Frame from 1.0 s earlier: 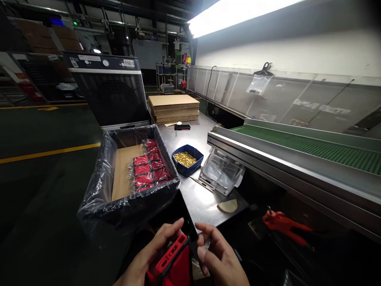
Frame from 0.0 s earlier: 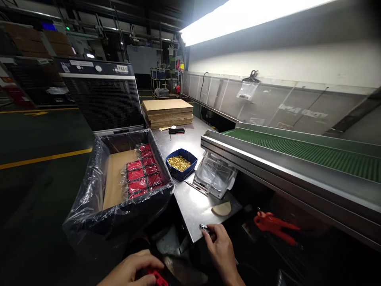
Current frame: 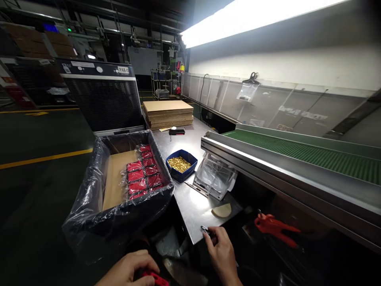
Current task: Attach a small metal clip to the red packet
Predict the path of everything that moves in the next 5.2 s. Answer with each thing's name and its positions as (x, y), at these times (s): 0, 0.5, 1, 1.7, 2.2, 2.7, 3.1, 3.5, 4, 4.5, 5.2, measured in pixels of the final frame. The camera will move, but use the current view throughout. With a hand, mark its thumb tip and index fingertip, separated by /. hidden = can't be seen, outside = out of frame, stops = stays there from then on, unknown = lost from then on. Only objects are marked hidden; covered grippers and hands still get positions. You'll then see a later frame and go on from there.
red packet: (155, 279) (156, 285) (155, 285) outside outside outside outside outside outside outside outside
small metal clip: (206, 230) (204, 234) (164, 266) (161, 270) (163, 270) (163, 268) (165, 264) (162, 268) (165, 271) (167, 270) (171, 265)
left hand: (162, 274)/(162, 276) (162, 255)/(171, 272) (147, 235)/(171, 248) (149, 236)/(175, 250) (151, 235)/(176, 250) (144, 235)/(172, 242) (144, 236)/(172, 241) (147, 234)/(173, 242) (150, 239)/(175, 248) (150, 236)/(176, 245) (152, 236)/(176, 246)
right hand: (207, 230)/(209, 230) (201, 238)/(205, 238) (164, 275)/(163, 269) (162, 281)/(160, 269) (169, 275)/(162, 270) (163, 277)/(161, 282) (167, 277)/(163, 279) (167, 279)/(161, 270) (170, 279)/(163, 275) (171, 282)/(166, 275) (176, 278)/(170, 265)

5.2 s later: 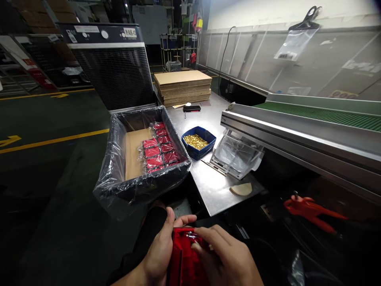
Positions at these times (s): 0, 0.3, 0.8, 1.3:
right hand: (198, 247)/(191, 236) (191, 245)/(186, 235) (199, 241)/(191, 232) (193, 239)/(189, 233)

